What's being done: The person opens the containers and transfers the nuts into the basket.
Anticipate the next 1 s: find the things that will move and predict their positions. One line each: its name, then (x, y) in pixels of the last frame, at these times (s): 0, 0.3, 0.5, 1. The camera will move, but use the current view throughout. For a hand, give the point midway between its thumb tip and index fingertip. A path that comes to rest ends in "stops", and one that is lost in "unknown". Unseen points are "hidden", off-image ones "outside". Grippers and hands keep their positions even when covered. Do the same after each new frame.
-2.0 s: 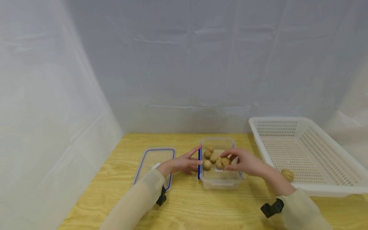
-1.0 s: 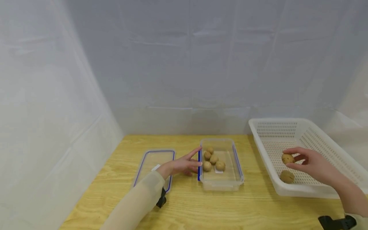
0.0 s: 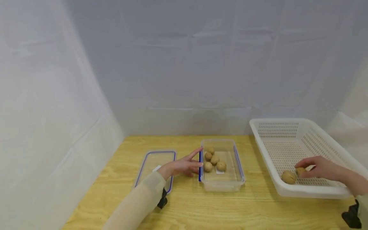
walnut with dark spots: (301, 171) (300, 178) stops

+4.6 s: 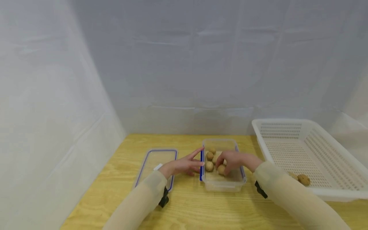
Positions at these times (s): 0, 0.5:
light brown walnut: (222, 169) (224, 161)
right hand: (215, 168) (215, 161)

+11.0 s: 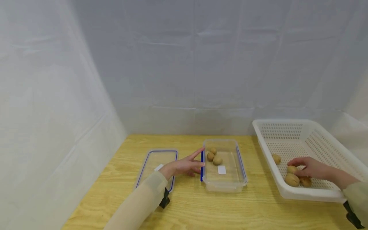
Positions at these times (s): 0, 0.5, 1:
right hand: (282, 168) (284, 160) (281, 142)

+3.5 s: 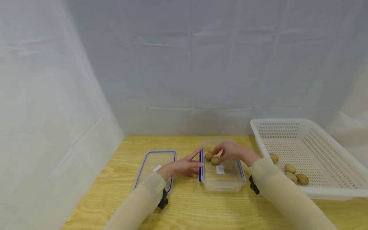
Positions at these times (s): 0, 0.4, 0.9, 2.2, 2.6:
light brown walnut: (216, 160) (214, 162) (215, 164) (218, 150) (232, 146)
right hand: (209, 157) (207, 160) (208, 163) (210, 149) (221, 145)

